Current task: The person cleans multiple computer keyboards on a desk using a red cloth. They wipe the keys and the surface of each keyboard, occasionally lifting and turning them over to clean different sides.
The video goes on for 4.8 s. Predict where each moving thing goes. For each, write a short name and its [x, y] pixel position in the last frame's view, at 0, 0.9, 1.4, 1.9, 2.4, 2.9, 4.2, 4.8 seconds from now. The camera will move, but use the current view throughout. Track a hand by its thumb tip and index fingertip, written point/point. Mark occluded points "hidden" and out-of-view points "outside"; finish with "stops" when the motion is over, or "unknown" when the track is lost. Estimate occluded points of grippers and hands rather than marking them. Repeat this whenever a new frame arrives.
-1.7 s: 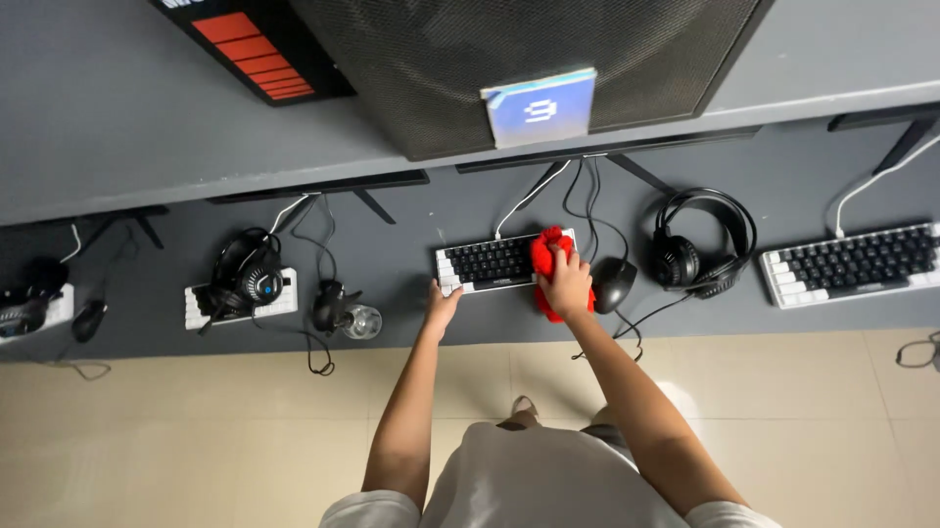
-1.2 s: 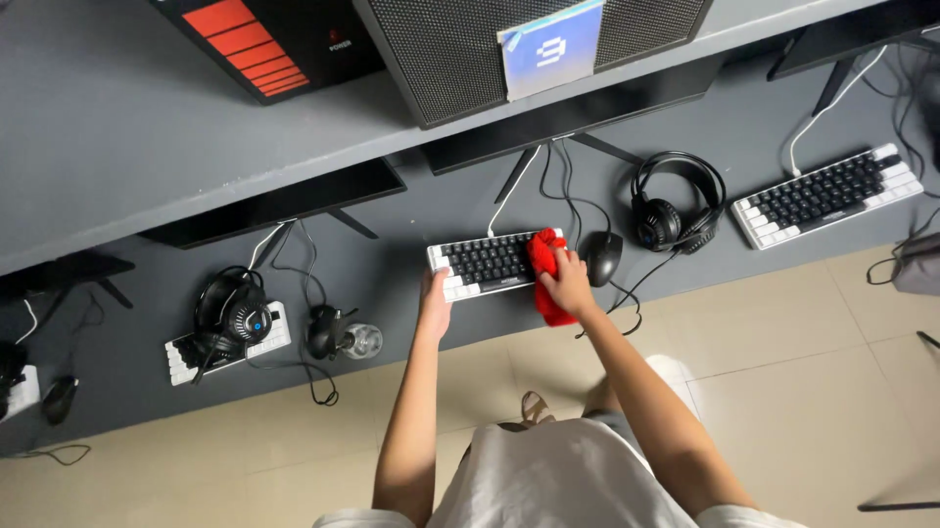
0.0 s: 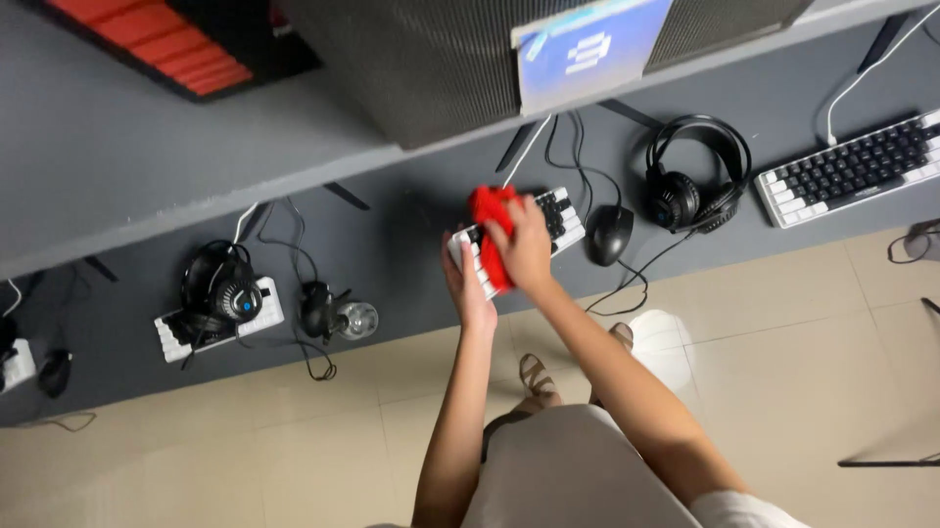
red cloth: [493, 230] [482, 255] [553, 225] [536, 238] [514, 255] [549, 241] [545, 219] [461, 241]
left hand: [462, 245]/[450, 231] [438, 239]/[447, 225] [453, 244]/[439, 224] [456, 248]/[445, 230] [455, 247]/[445, 228] [455, 247]/[443, 229] [445, 246]/[454, 237] [422, 240]/[451, 227]
right hand: [490, 224]/[501, 205] [485, 256]/[491, 232] [577, 211]/[585, 203] [523, 247]/[557, 208] [515, 258]/[528, 231] [545, 244]/[565, 202] [550, 223]/[555, 191] [463, 255]/[469, 215]

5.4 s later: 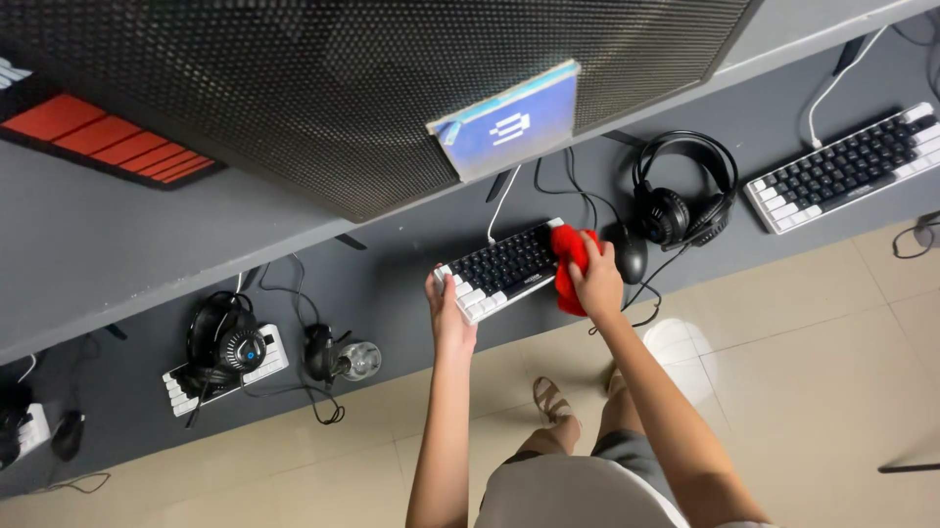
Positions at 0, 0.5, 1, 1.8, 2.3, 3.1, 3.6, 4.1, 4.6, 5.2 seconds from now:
red cloth: [573, 264] [493, 278] [538, 268] [596, 252] [509, 304] [500, 228] [490, 232] [496, 249] [545, 247] [586, 241]
black and white keyboard: [507, 270] [529, 256] [528, 236] [529, 263] [512, 279] [485, 280] [479, 280] [480, 263] [506, 267] [512, 266]
left hand: [447, 277]/[438, 266] [460, 277]/[468, 269] [463, 286]/[469, 283] [489, 303]/[487, 284] [537, 301]/[528, 267] [501, 297]/[470, 256] [494, 299]/[464, 260] [492, 272]/[489, 252] [482, 289]/[471, 260] [459, 281]/[456, 258]
right hand: [571, 268]/[578, 234] [501, 307]/[493, 266] [513, 275]/[567, 254] [582, 252]/[616, 211] [506, 346]/[510, 297] [496, 221]/[504, 193] [496, 229]/[496, 207] [494, 241]/[490, 221] [539, 228]/[543, 211] [587, 226]/[596, 216]

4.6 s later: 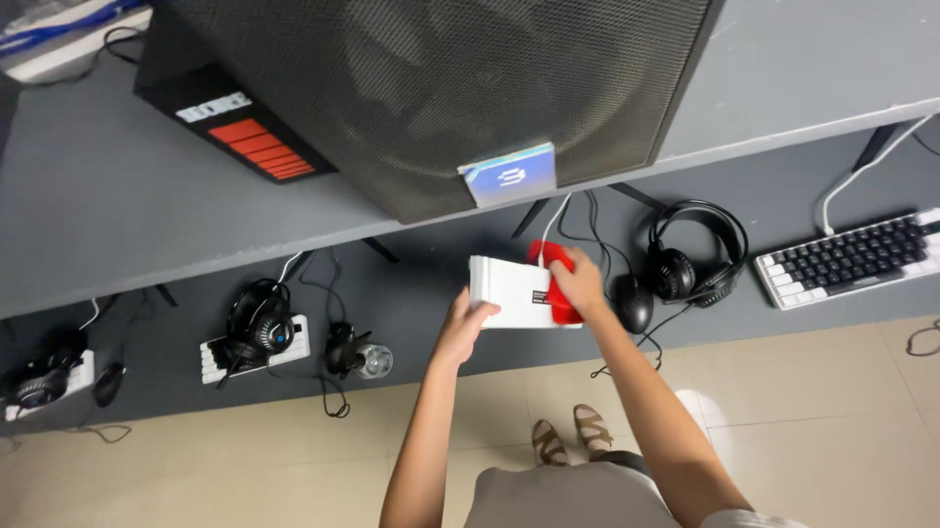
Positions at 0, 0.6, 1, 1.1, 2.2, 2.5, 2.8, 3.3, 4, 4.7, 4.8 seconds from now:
red cloth: [558, 280] [599, 282] [526, 335] [510, 318] [586, 325] [547, 317] [528, 306] [564, 313] [614, 310] [614, 337] [618, 339]
left hand: [495, 307]/[489, 280] [475, 295]/[476, 276] [495, 292]/[476, 275] [482, 285]/[482, 269] [477, 297]/[463, 286] [497, 291]/[480, 276] [490, 298]/[475, 286] [502, 295]/[489, 284] [599, 309]/[587, 283] [516, 336]/[508, 335] [518, 332]/[523, 330]
right hand: [555, 262]/[561, 248] [601, 268]/[611, 261] [528, 343]/[537, 313] [512, 333]/[508, 296] [576, 316]/[595, 294] [537, 308]/[546, 287] [522, 313]/[533, 281] [555, 307]/[569, 285] [600, 301]/[602, 278] [607, 322]/[618, 308] [618, 323]/[627, 310]

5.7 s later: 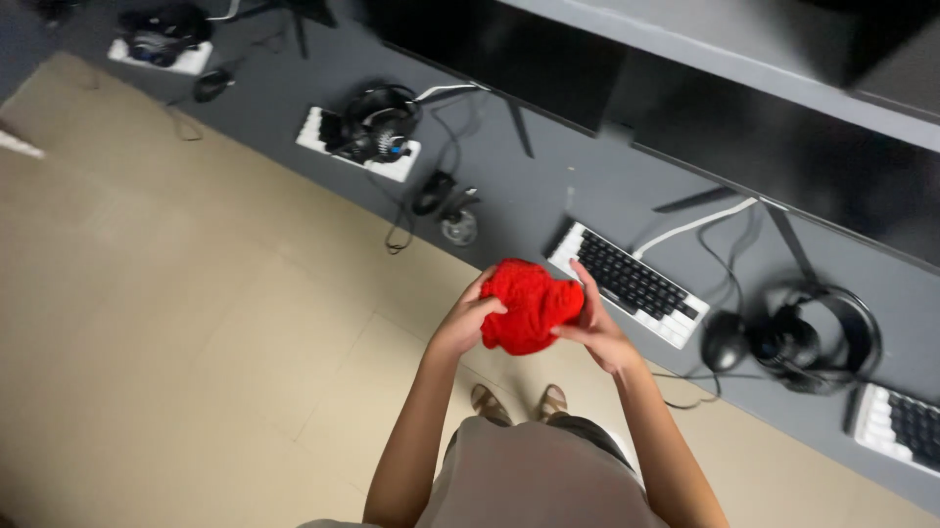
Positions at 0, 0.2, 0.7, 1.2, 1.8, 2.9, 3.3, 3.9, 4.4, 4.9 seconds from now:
red cloth: [527, 305] [462, 310] [371, 319] [327, 346] [313, 247] [250, 123] [160, 108] [231, 117] [245, 118] [235, 91]
left hand: [501, 304]/[503, 266] [446, 319]/[462, 285] [312, 324]/[314, 300] [257, 302]/[260, 277] [279, 196]/[258, 168] [181, 112]/[178, 97] [168, 111]/[182, 94] [182, 126]/[203, 124] [193, 112]/[198, 87] [177, 84]/[168, 71]
right hand: [555, 330]/[572, 261] [497, 333]/[482, 258] [400, 301]/[409, 308] [365, 272]/[346, 307] [334, 223]/[325, 232] [306, 110]/[319, 108] [222, 135]/[221, 89] [245, 91]/[259, 97] [296, 110]/[295, 89] [299, 105]/[302, 90]

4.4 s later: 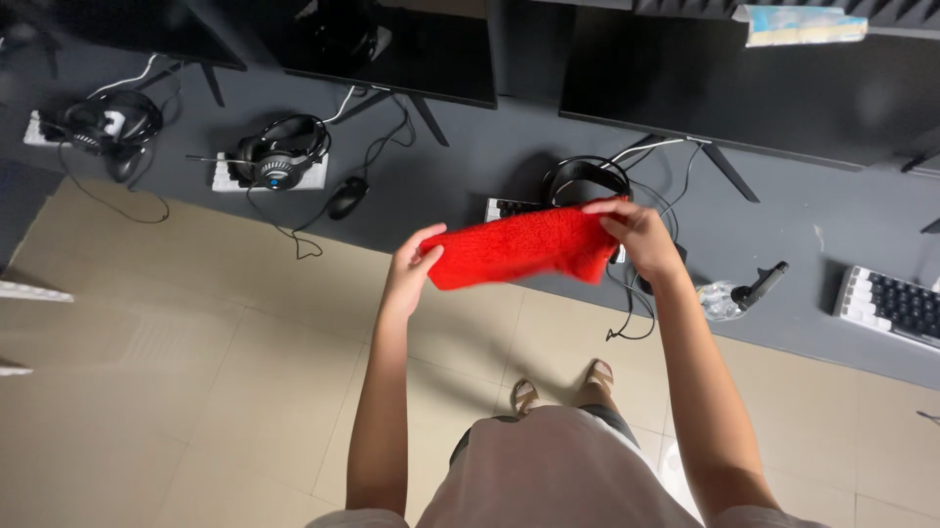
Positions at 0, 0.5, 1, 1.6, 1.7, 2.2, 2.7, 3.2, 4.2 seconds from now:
red cloth: [520, 246] [514, 220] [528, 268] [552, 273] [558, 274] [632, 285] [687, 296] [742, 297] [595, 242]
black headset: [587, 191] [587, 191] [587, 191] [587, 191] [587, 191] [590, 200] [626, 188] [748, 202] [709, 173]
left hand: [444, 252]/[438, 221] [436, 226]/[425, 214] [445, 216]/[459, 206] [512, 229]/[532, 220] [548, 266]/[547, 236] [568, 220]/[563, 212] [620, 227]/[596, 193] [706, 239]/[701, 199] [507, 233]/[496, 226]
right hand: [599, 226]/[589, 201] [600, 219]/[599, 202] [590, 199]/[565, 210] [575, 234]/[562, 232] [578, 231]/[571, 231] [654, 275]/[653, 258] [719, 295]/[712, 282] [769, 301]/[770, 289] [596, 246]/[628, 230]

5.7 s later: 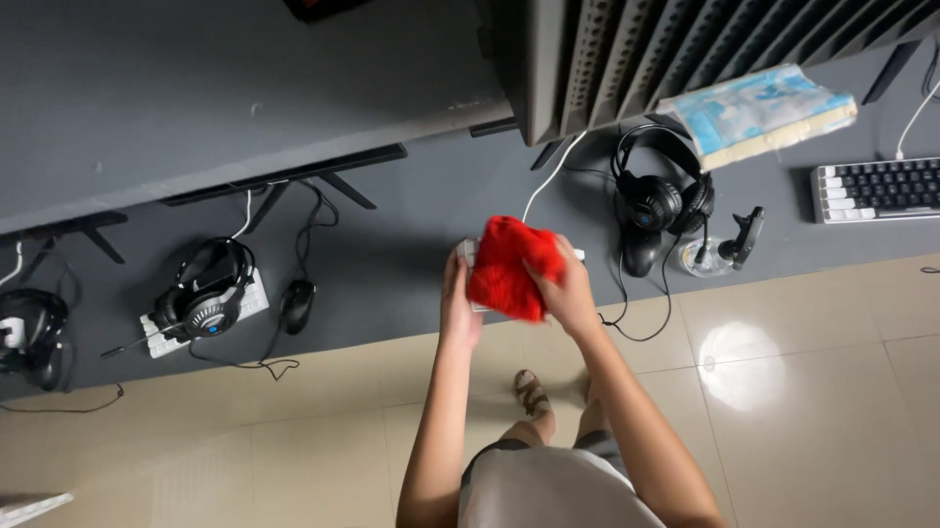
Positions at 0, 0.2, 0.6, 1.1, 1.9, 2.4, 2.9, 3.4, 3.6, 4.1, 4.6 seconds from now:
red cloth: [513, 268] [501, 260] [497, 314] [508, 284] [498, 267] [581, 243] [479, 285] [576, 244] [575, 242] [463, 293] [574, 232]
black and white keyboard: [523, 274] [531, 279] [525, 279] [519, 273] [530, 278] [525, 280] [528, 275] [517, 265] [511, 265] [513, 271] [506, 263]
left hand: [460, 261]/[467, 242] [475, 263]/[474, 243] [464, 260]/[470, 248] [451, 258]/[456, 243] [464, 278]/[460, 262] [465, 275]/[456, 258] [443, 278]/[463, 265] [457, 262]/[460, 255] [447, 261]/[449, 250] [418, 273]/[447, 272] [437, 271]/[443, 262]
right hand: [530, 265]/[531, 238] [491, 263]/[511, 222] [505, 319]/[503, 289] [509, 286]/[516, 256] [511, 267]/[508, 240] [595, 247]/[593, 228] [487, 287]/[487, 259] [596, 244]/[593, 224] [592, 245]/[593, 228] [478, 307]/[473, 277] [594, 229]/[591, 213]

